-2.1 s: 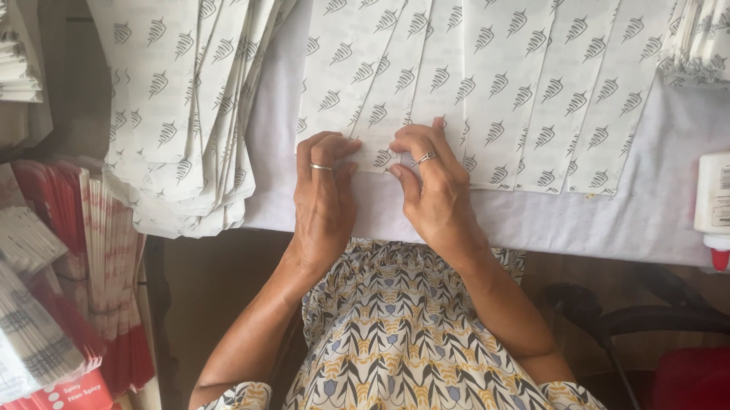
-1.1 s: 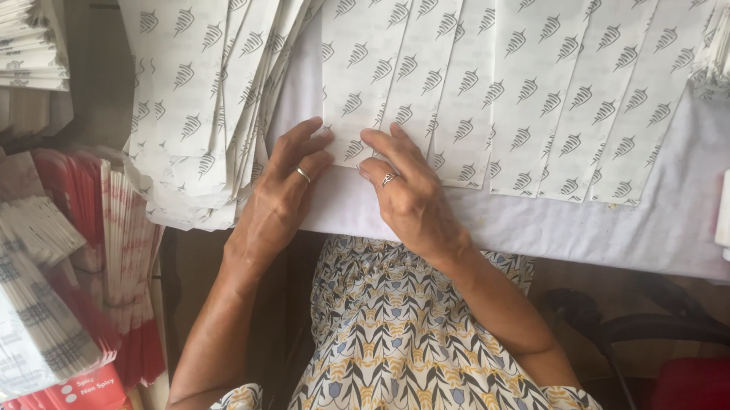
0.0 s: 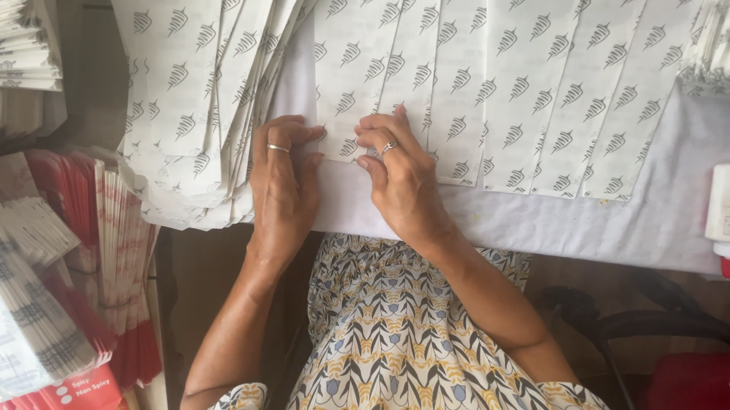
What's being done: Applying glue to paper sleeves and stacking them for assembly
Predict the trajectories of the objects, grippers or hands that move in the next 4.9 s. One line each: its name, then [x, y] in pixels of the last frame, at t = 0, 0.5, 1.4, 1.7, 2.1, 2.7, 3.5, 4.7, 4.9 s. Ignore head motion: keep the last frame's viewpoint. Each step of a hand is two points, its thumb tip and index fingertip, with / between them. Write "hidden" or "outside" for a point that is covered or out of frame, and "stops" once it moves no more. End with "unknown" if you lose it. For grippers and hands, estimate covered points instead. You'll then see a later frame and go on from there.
bundle of white printed paper sleeves: [490, 89] [499, 83] [504, 67] [504, 67] [508, 76] [508, 68] [510, 118] [516, 127] [517, 130]
left hand: [317, 150]/[307, 135] [318, 147]/[301, 128] [370, 226]/[397, 218] [312, 236]/[352, 233] [427, 113]/[393, 55] [522, 90]/[464, 47] [410, 245]/[428, 211] [522, 192]/[471, 127] [514, 181]/[464, 113]
right hand: [356, 155]/[358, 144] [341, 155]/[360, 142] [481, 245]/[477, 237] [596, 254]/[593, 237] [534, 147]/[610, 95] [523, 127]/[597, 76] [537, 266]/[566, 232] [523, 143]/[613, 92] [517, 156]/[562, 102]

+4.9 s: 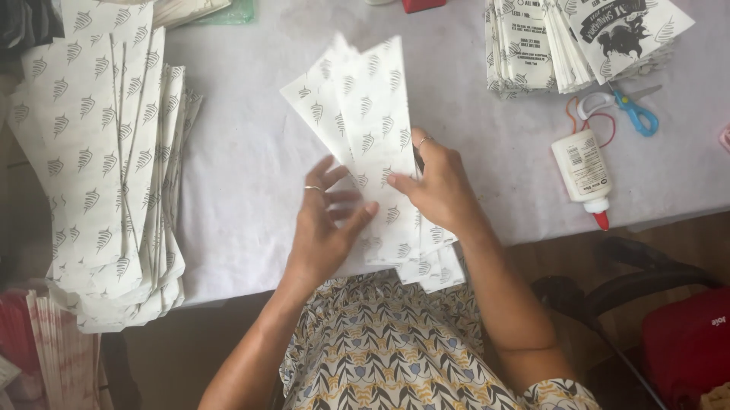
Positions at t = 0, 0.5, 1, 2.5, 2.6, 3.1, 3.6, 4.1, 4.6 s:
bundle of white printed paper sleeves: [379, 162] [343, 139] [339, 143] [403, 193] [406, 192] [411, 191] [406, 188] stops
left hand: [377, 204]/[329, 161] [340, 167]/[327, 129] [357, 171]/[355, 140] [350, 208]/[340, 152] [345, 202]/[326, 144] [351, 193]/[327, 133] [359, 197]/[334, 133] [357, 195]/[332, 136] [357, 196]/[336, 140]
right hand: [387, 181]/[407, 131] [437, 208]/[438, 173] [423, 219]/[464, 159] [457, 219]/[501, 161] [470, 217]/[519, 160] [535, 202]/[550, 192] [577, 233]/[555, 154] [520, 193]/[523, 190] [510, 206]/[541, 161]

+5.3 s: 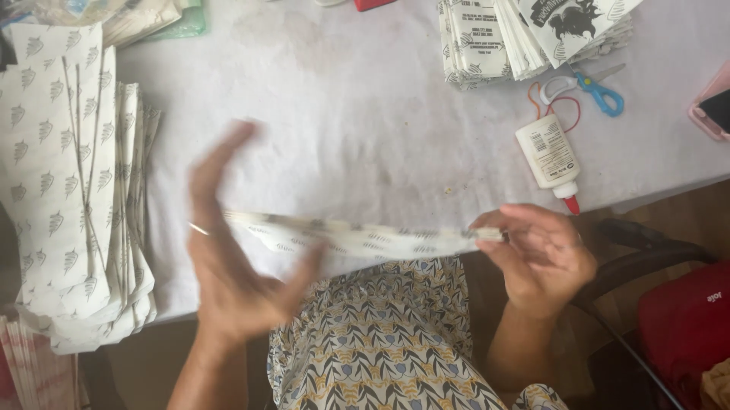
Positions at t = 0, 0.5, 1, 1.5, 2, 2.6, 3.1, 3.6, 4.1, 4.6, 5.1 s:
bundle of white printed paper sleeves: [365, 237] [321, 294] [326, 289] [481, 341] [441, 316] [355, 200] [461, 76] [535, 8] [540, 38] stops
batch of leaf-patterned paper sleeves: hidden hidden hidden hidden hidden [47, 163] [47, 163] [47, 155] [204, 140] [202, 158] [194, 170]
leaf-patterned paper sleeve: hidden hidden hidden hidden hidden hidden hidden hidden [261, 111] [364, 105] [371, 113]
left hand: [316, 236]/[235, 136] [481, 330]/[440, 326] outside/[473, 360] [480, 387]/[470, 383] [467, 388]/[467, 291] [309, 215]/[270, 168] [161, 158]/[142, 154] [78, 212]/[34, 185] [278, 165]/[234, 145] [260, 192]/[233, 153] [394, 211]/[398, 201]
right hand: [474, 234]/[508, 204] [464, 322]/[507, 335] [475, 359]/[489, 350] [507, 356]/[494, 340] [491, 313]/[498, 296] [443, 209]/[455, 158] [621, 96]/[645, 81] [639, 38]/[631, 22] unknown

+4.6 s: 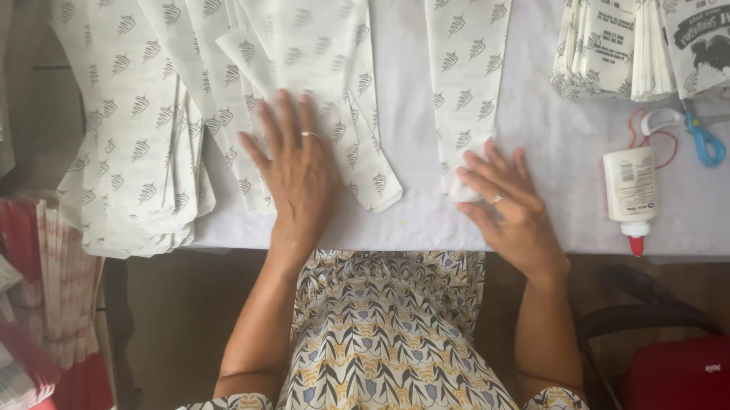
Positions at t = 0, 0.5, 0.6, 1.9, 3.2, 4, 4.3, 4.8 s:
batch of leaf-patterned paper sleeves: [279, 91] [269, 103] stops
leaf-patterned paper sleeve: [468, 80] [472, 90] [473, 93] [526, 88] [526, 99] stops
leaf-patterned paper sleeve: hidden [356, 98] [356, 98] [462, 67] [472, 94] [471, 92] [478, 93] [478, 93]
leaf-patterned paper sleeve: hidden hidden hidden [405, 78] [405, 78] [413, 114] [436, 98] [428, 92]
left hand: [320, 144]/[306, 96] [458, 199]/[464, 191] [460, 196]/[463, 192] [442, 190]/[489, 167] [458, 191]/[460, 185] [413, 185]/[418, 178] [416, 189]/[422, 186] [417, 198]/[420, 189]
right hand: [453, 207]/[453, 175] [475, 201]/[477, 195] [476, 198]/[479, 195] [504, 195]/[506, 170] [470, 192]/[478, 192] [475, 195]/[471, 178] [475, 196]/[469, 176] [425, 198]/[424, 187]

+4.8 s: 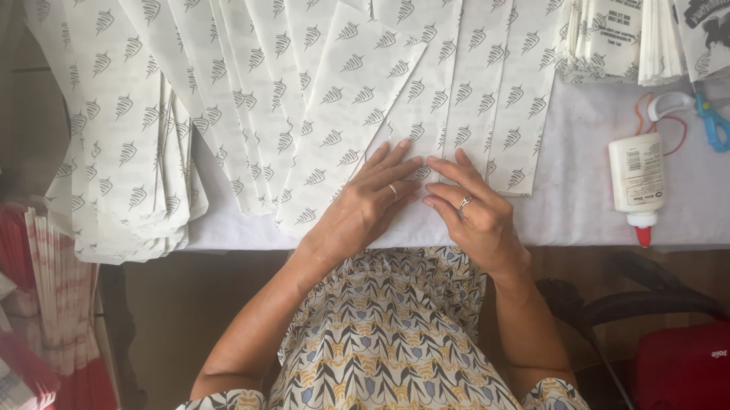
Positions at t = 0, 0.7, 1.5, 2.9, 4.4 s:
batch of leaf-patterned paper sleeves: [253, 102] [253, 102] [238, 65] [236, 94] [224, 88]
left hand: [416, 195]/[419, 186] [411, 182]/[418, 173] [253, 128]/[254, 110] [363, 176]/[368, 158] [270, 125]/[198, 69]
right hand: [424, 195]/[423, 184] [427, 184]/[430, 183] [429, 185]/[424, 180] [430, 185]/[414, 170] [379, 184]/[377, 173]

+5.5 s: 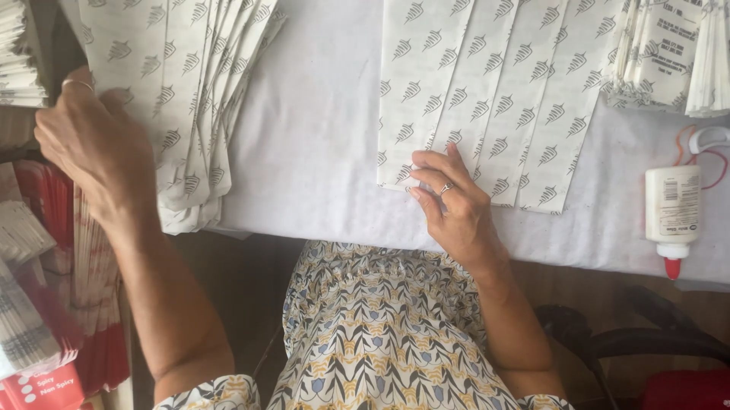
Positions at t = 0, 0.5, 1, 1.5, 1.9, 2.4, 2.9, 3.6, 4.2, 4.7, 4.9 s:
leaf-patterned paper sleeve: [123, 57] [357, 78] [365, 78] [361, 86] [359, 89] [361, 86] [358, 81] [366, 94] stops
leaf-patterned paper sleeve: hidden hidden hidden hidden hidden [170, 96] [175, 67] [326, 71] [297, 91] stops
left hand: [113, 95]/[99, 100] [315, 107]/[322, 89] [354, 118]/[339, 103] [338, 187]/[339, 166] [338, 179]/[338, 173] [325, 165]/[334, 159] [180, 129]/[193, 135] [314, 145]/[314, 124] [297, 179]/[297, 161] [293, 169]/[293, 161] [292, 163]/[291, 158]
right hand: [415, 185]/[413, 174] [415, 186]/[413, 175] [412, 191]/[405, 174] [351, 191]/[353, 175] [353, 181]/[359, 181] [363, 175]/[364, 175] [368, 172]/[363, 173] [362, 178]/[355, 165] [324, 183]/[316, 171] [306, 175]/[309, 173] [305, 167]/[312, 167]

